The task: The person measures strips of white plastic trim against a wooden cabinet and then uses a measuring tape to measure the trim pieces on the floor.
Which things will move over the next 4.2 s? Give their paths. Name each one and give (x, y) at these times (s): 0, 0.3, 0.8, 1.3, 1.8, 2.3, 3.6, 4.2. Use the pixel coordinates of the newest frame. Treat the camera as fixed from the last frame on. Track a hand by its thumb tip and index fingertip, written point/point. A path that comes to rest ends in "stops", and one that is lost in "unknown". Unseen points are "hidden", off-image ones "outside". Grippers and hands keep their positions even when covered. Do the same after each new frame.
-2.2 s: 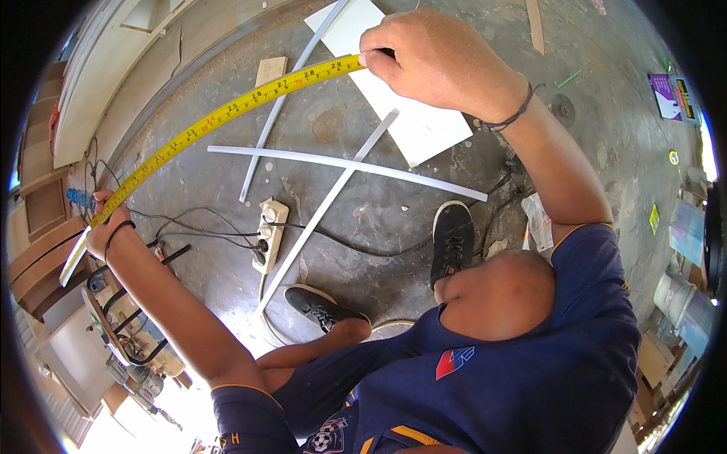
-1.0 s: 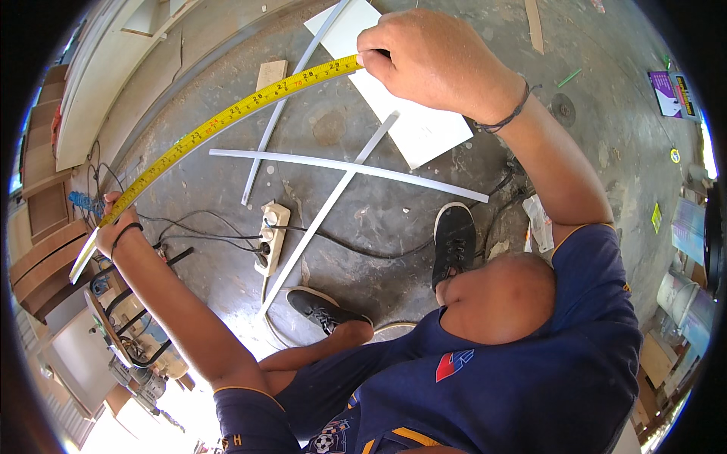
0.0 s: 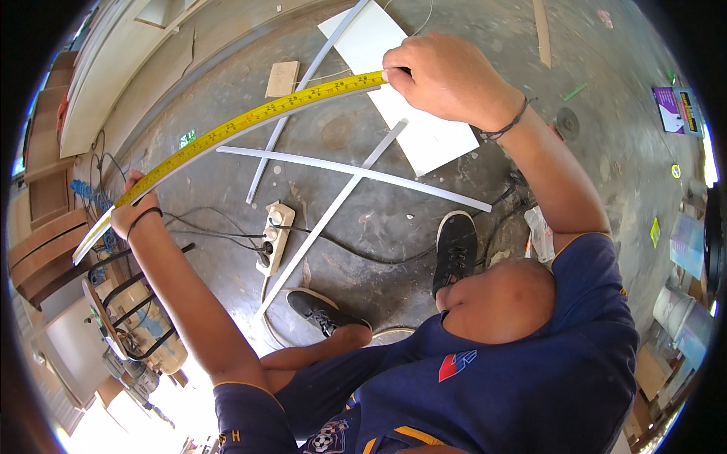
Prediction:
yellow tape measure: (241, 123) (253, 145) (261, 133) (302, 119) (316, 119) (302, 136) (325, 150) (332, 146)
white plastic trim strip: (236, 135) (243, 160) (254, 186) (290, 202) stops
white plastic trim strip: (358, 171) (358, 171) (358, 171) (358, 171) (339, 169) (280, 161) (308, 158) (310, 154)
left hand: (114, 202)/(121, 187) (141, 193)/(149, 183) (187, 190)/(205, 182) (271, 175)/(254, 182) (314, 151)/(316, 157) (247, 155)/(256, 148) (220, 161)/(232, 156) (208, 171)/(213, 166)
right hand: (396, 72)/(404, 76) (398, 106)/(404, 110) (414, 139)/(419, 144) (448, 149)/(454, 154) (466, 156)/(473, 162) (463, 167)/(469, 171) (451, 141)/(453, 142) (464, 125)/(464, 126)

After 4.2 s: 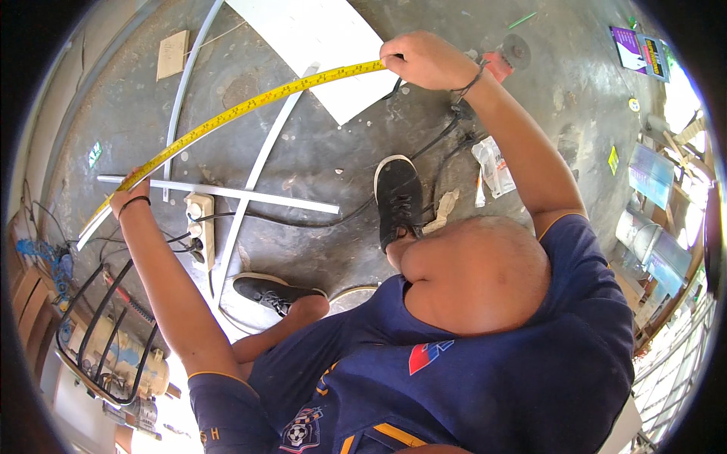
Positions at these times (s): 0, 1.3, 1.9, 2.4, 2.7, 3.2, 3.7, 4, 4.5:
yellow tape measure: (233, 113) (190, 134) (187, 141) (217, 122) stops
white plastic trim strip: (216, 127) (187, 147) (187, 149) (216, 128) stops
left hand: (118, 182)/(121, 175) (122, 178)/(134, 167) (123, 184)/(133, 172) (125, 183)/(127, 180) stops
right hand: (387, 59)/(388, 60) (382, 62)/(385, 66) (378, 69)/(380, 71) (372, 60)/(376, 63) stops

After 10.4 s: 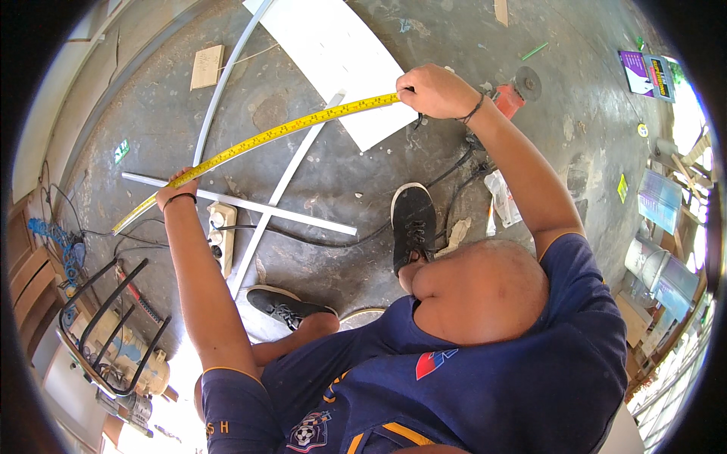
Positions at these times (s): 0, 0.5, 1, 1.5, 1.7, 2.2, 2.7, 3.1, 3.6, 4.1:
left hand: (168, 182)/(171, 180) (168, 183)/(172, 179) (167, 183)/(172, 178) (168, 183)/(172, 178) (168, 183)/(173, 178) (170, 182)/(176, 177) (173, 185)/(178, 180) (175, 184)/(179, 179) (176, 183)/(180, 179) (192, 182)/(201, 172)
right hand: (405, 92)/(409, 95) (406, 93)/(410, 98) (405, 93)/(407, 95) (405, 93)/(408, 96) (406, 93)/(409, 96) (406, 93)/(412, 96) (409, 92)/(412, 95) (410, 92)/(414, 96) (409, 92)/(411, 94) (413, 106)/(416, 108)

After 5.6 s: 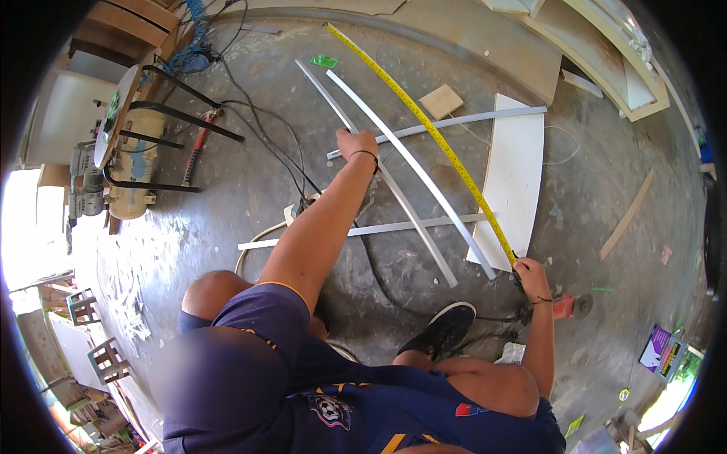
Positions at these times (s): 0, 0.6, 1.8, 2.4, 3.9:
yellow tape measure: (432, 131) (418, 143) (414, 172) (425, 181) (421, 182)
white plastic trim strip: (381, 168) (381, 160) (393, 165) (399, 173) (392, 172)
left hand: (362, 135)/(351, 132) (367, 135)/(375, 137) (363, 127)/(374, 127) (354, 126)/(365, 126) (353, 132)/(362, 130)
right hand: (518, 264)/(518, 265) (508, 269)/(507, 272) (499, 260)/(498, 264) (505, 258)/(500, 259) (506, 258)/(501, 259)

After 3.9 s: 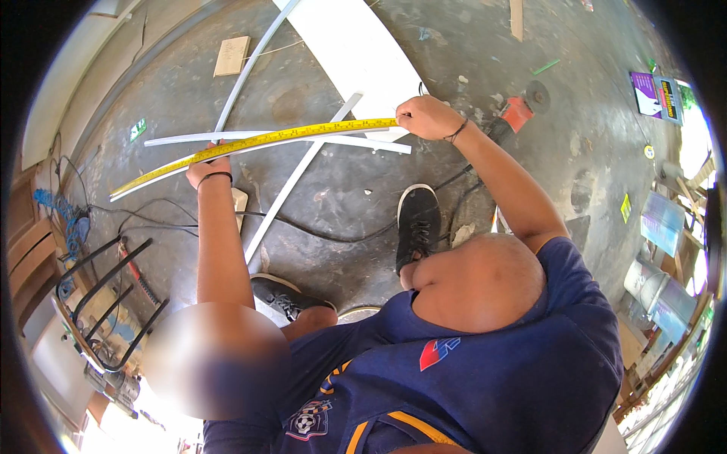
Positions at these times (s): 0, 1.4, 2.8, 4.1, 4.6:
yellow tape measure: (267, 137) (268, 97) (275, 102) (279, 95) (292, 96)
white plastic trim strip: (252, 148) (270, 145) (266, 150) (273, 143) (278, 145)
left hand: (192, 160)/(198, 149) (237, 143)/(240, 141) (230, 149)/(232, 144) (240, 140)/(241, 139) (238, 143)/(241, 140)
right hand: (404, 119)/(403, 123) (427, 112)/(428, 114) (420, 112)/(423, 115) (430, 111)/(433, 115) (431, 115)/(432, 118)

